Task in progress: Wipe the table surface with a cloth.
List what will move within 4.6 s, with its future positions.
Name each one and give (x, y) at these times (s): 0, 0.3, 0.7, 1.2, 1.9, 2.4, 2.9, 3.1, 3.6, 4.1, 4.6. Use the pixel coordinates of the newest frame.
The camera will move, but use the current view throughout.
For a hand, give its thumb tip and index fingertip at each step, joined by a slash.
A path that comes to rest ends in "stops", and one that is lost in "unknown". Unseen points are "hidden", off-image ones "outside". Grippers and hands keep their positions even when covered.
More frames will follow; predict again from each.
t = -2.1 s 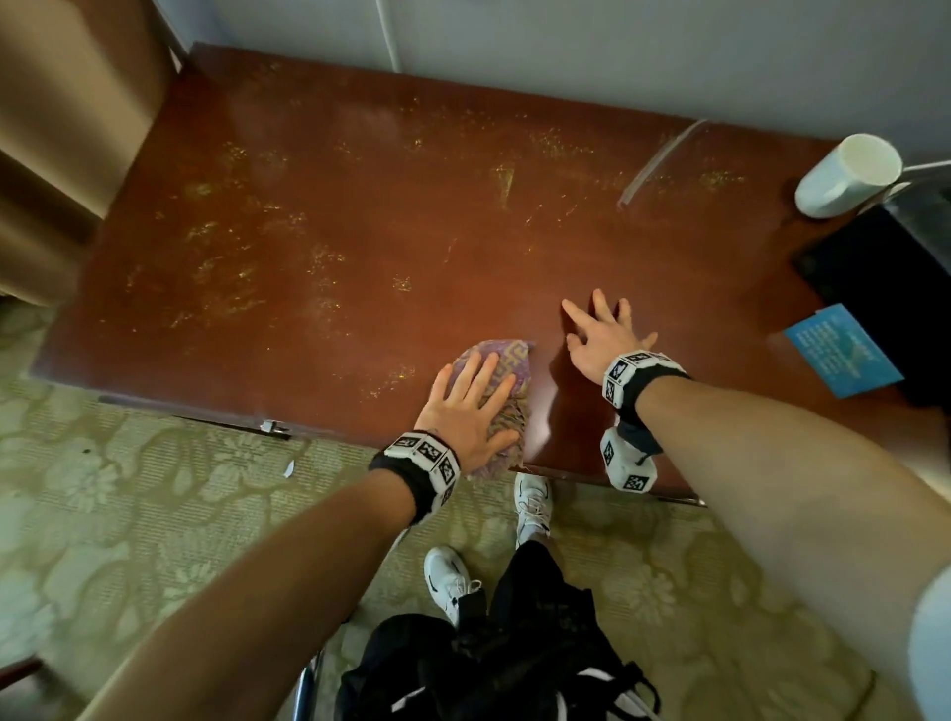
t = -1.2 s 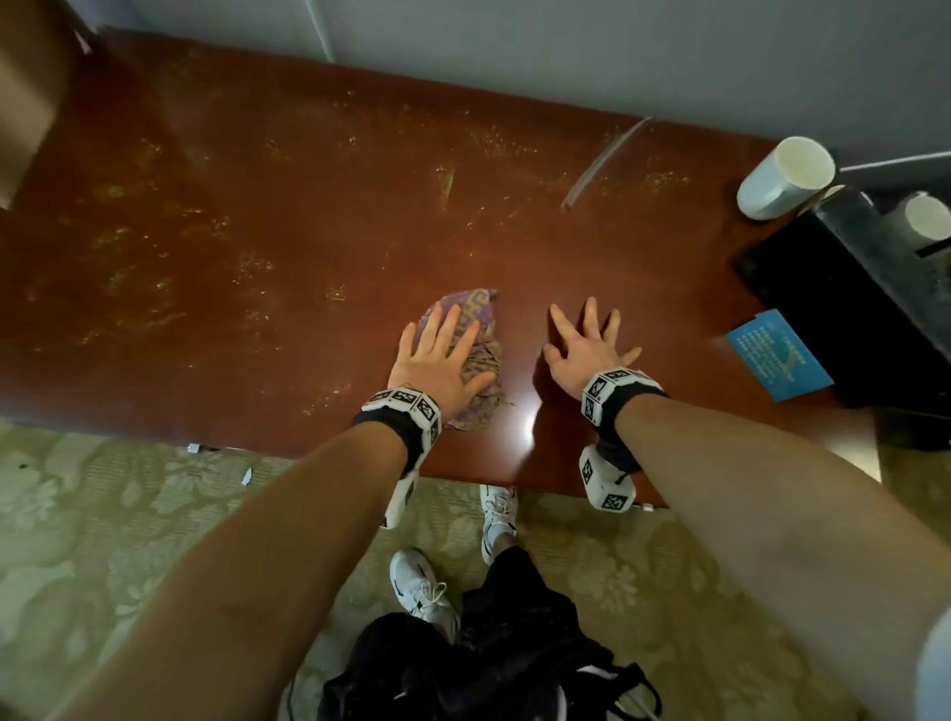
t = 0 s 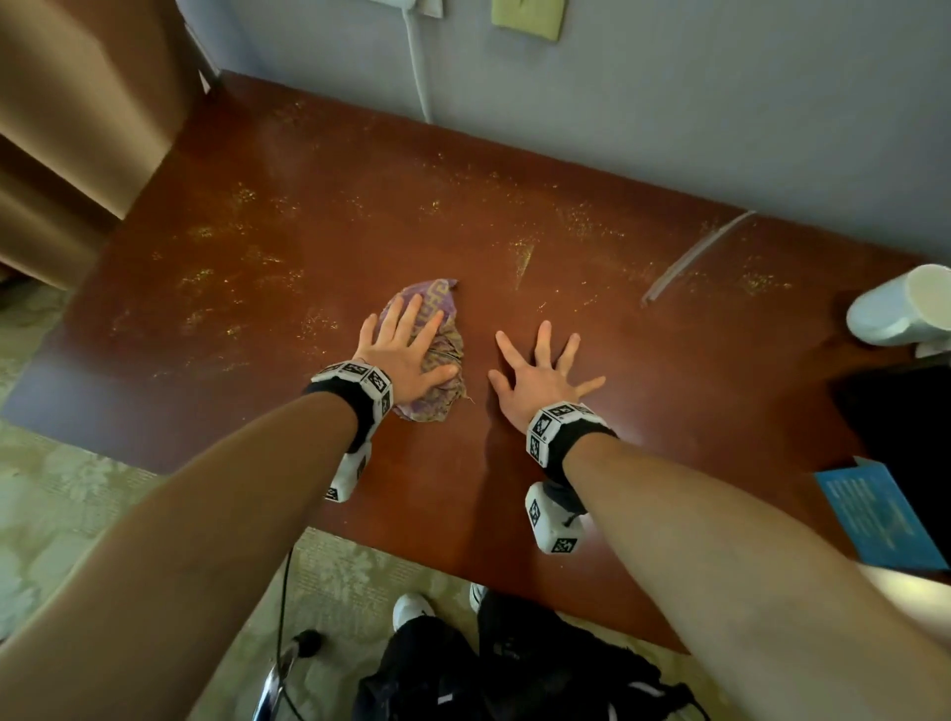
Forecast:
purple and tan patterned cloth: (423, 351) (414, 372) (372, 475) (365, 466) (362, 339) (301, 452) (293, 460) (303, 397) (312, 322) (252, 453) (261, 415)
left hand: (457, 365)/(439, 311) (446, 387)/(431, 334) (402, 497)/(394, 431) (394, 491)/(388, 423) (390, 355)/(380, 302) (328, 473)/(327, 408) (320, 483)/(320, 418) (333, 411)/(325, 355) (341, 333)/(330, 282) (285, 471)/(274, 410) (291, 431)/(285, 371)
right hand: (491, 371)/(498, 336) (490, 378)/(498, 341) (444, 445)/(451, 403) (432, 410)/(448, 370) (434, 387)/(450, 350) (395, 418)/(420, 378) (364, 365)/(378, 324) (374, 340)/(383, 302) (374, 333)/(383, 298) (339, 380)/(354, 342) (334, 350)/(349, 313)

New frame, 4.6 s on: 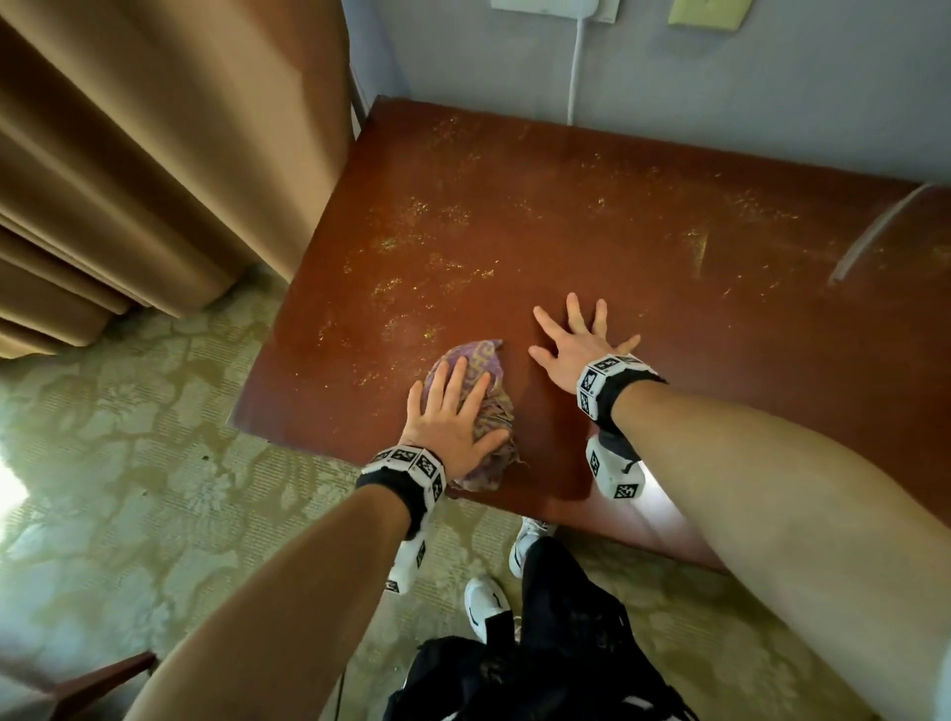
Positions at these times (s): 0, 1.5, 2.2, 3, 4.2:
purple and tan patterned cloth: (471, 415) (444, 421) (469, 269) (388, 363) (403, 261)
left hand: (506, 428)/(485, 372) (474, 442)/(467, 385) (500, 275)/(488, 234) (422, 371)/(404, 322) (436, 268)/(423, 228)
right hand: (532, 349)/(535, 313) (512, 325)/(524, 297) (532, 263)/(544, 238) (461, 335)/(467, 303) (470, 283)/(478, 255)

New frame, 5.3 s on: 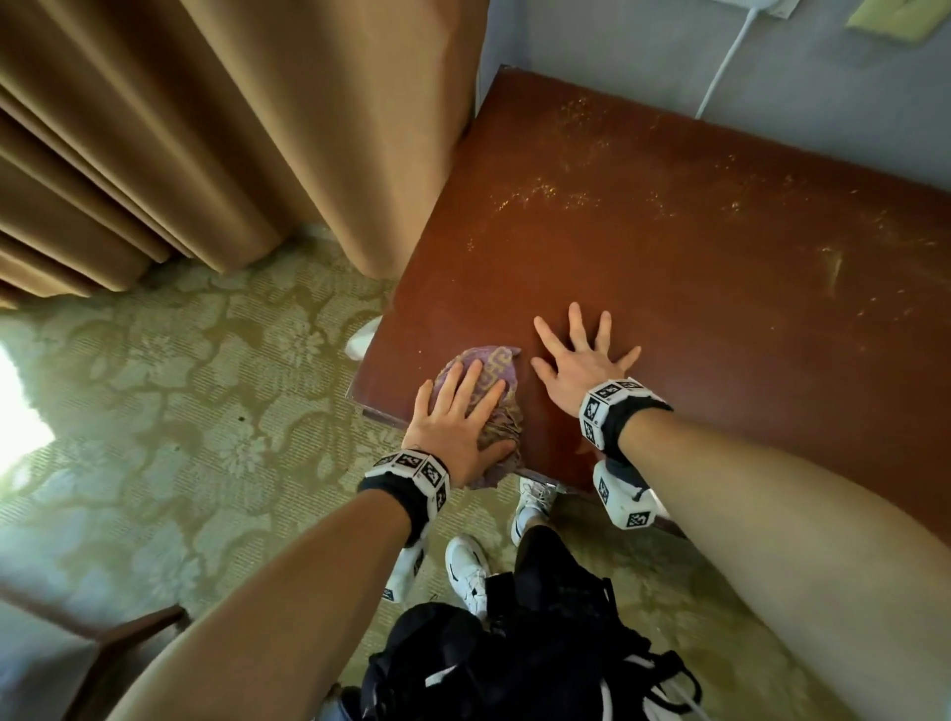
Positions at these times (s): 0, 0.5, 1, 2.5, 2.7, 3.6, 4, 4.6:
purple and tan patterned cloth: (480, 415) (452, 299) (446, 282) (454, 243) (455, 256) (476, 304) (494, 256) (504, 221)
left hand: (514, 437)/(499, 376) (489, 309)/(467, 262) (484, 289)/(460, 244) (487, 256)/(470, 208) (488, 265)/(472, 218) (442, 310)/(411, 258) (480, 274)/(467, 226) (537, 233)/(507, 191)
right hand: (534, 358)/(536, 323) (519, 286)/(525, 254) (510, 259)/(510, 230) (509, 268)/(514, 238) (511, 269)/(515, 239) (466, 302)/(462, 266) (501, 264)/(505, 228) (611, 259)/(629, 232)

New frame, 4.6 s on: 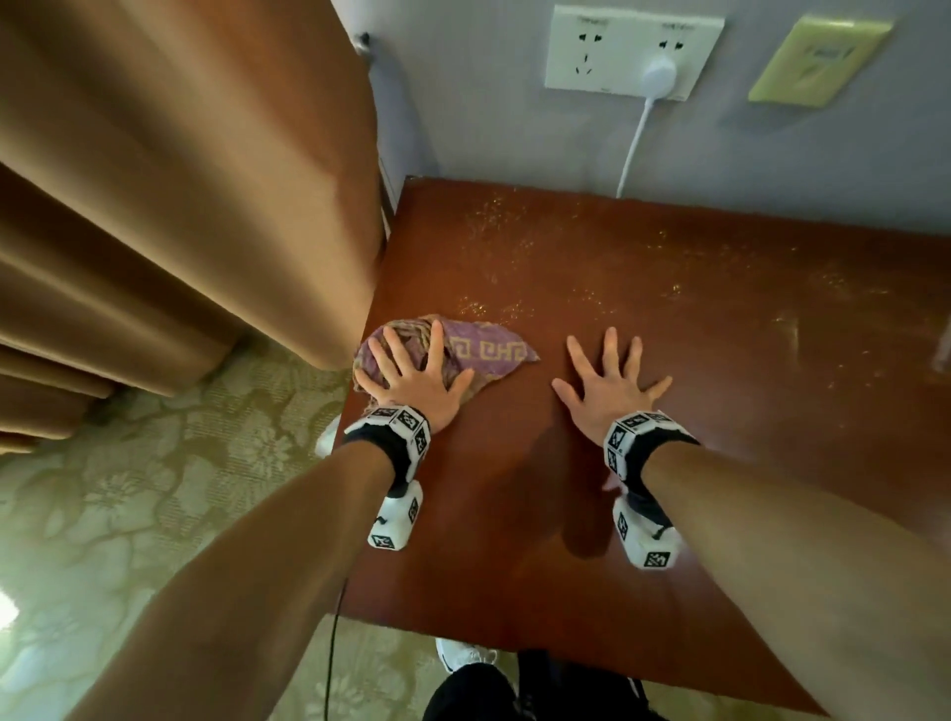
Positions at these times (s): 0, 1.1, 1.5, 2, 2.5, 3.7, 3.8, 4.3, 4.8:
purple and tan patterned cloth: (434, 357) (450, 371) (400, 411) (497, 360) (553, 323) (528, 314) (524, 285) (523, 200) (514, 296)
left hand: (471, 365)/(431, 322) (372, 507)/(311, 429) (365, 510)/(296, 419) (415, 457)/(379, 362) (444, 425)/(450, 315) (438, 404)/(424, 303) (438, 403)/(424, 303) (439, 404)/(424, 302) (440, 402)/(411, 308)
right hand: (555, 379)/(569, 339) (396, 404)/(407, 358) (358, 460)/(342, 424) (448, 388)/(448, 348) (502, 344)/(509, 308) (473, 323)/(482, 290) (473, 298)/(481, 266) (477, 212)/(484, 184) (467, 315)/(470, 279)

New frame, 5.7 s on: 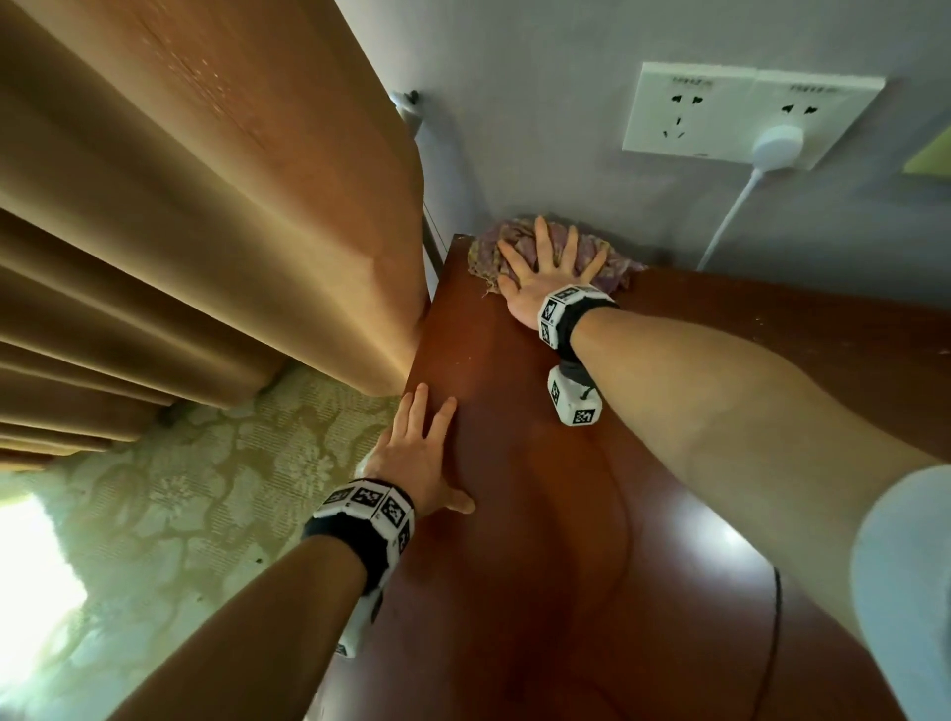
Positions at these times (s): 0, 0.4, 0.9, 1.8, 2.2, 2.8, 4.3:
purple and tan patterned cloth: (547, 259) (557, 374) (507, 396) (507, 270) (492, 393) (464, 334) (715, 449)
left hand: (472, 506)/(450, 391) (455, 513)/(421, 411) (428, 526)/(395, 416) (427, 520)/(394, 415) (428, 522)/(395, 416) (429, 521)/(394, 416) (573, 493)/(588, 377)
right hand: (502, 277)/(505, 244) (506, 398)/(508, 351) (457, 426)/(455, 382) (457, 296)/(462, 261) (445, 427)/(439, 382) (409, 364)/(412, 331) (653, 450)/(675, 405)

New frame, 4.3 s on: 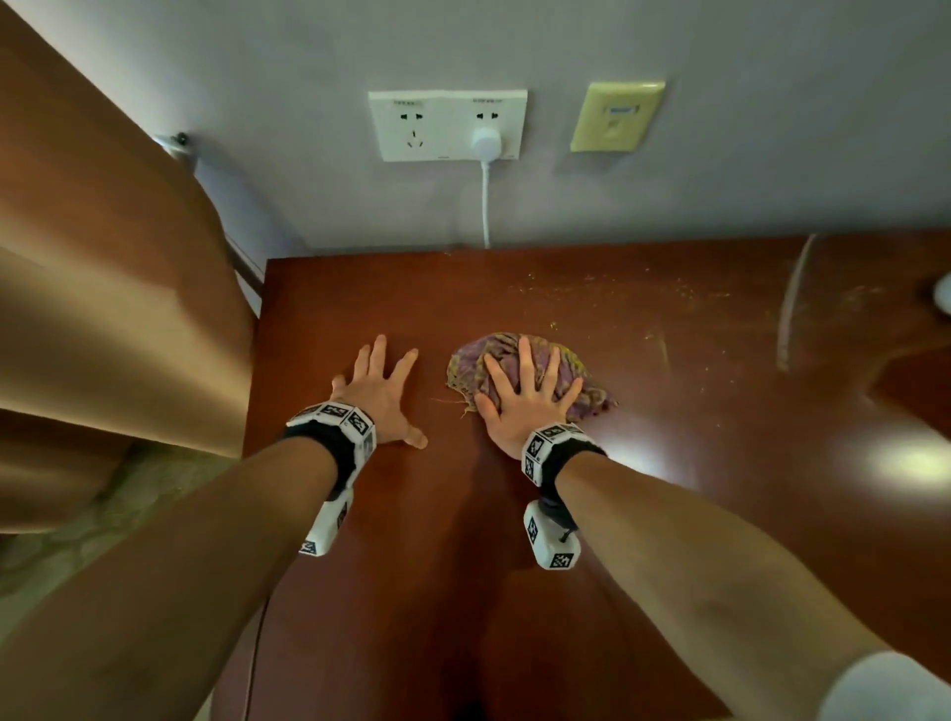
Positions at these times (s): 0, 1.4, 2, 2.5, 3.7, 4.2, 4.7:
purple and tan patterned cloth: (523, 378) (563, 360) (613, 333) (601, 257) (698, 363) (675, 255) (700, 316)
left hand: (424, 448)/(413, 350) (482, 450)/(469, 361) (527, 436)/(504, 339) (528, 435)/(508, 332) (599, 440)/(594, 342) (599, 440)/(589, 341) (604, 440)/(579, 355)
right hand: (478, 392)/(488, 354) (517, 370)/(531, 333) (564, 346)/(575, 312) (557, 276)/(559, 245) (652, 373)/(662, 337) (633, 268)/(634, 238) (659, 334)/(663, 298)

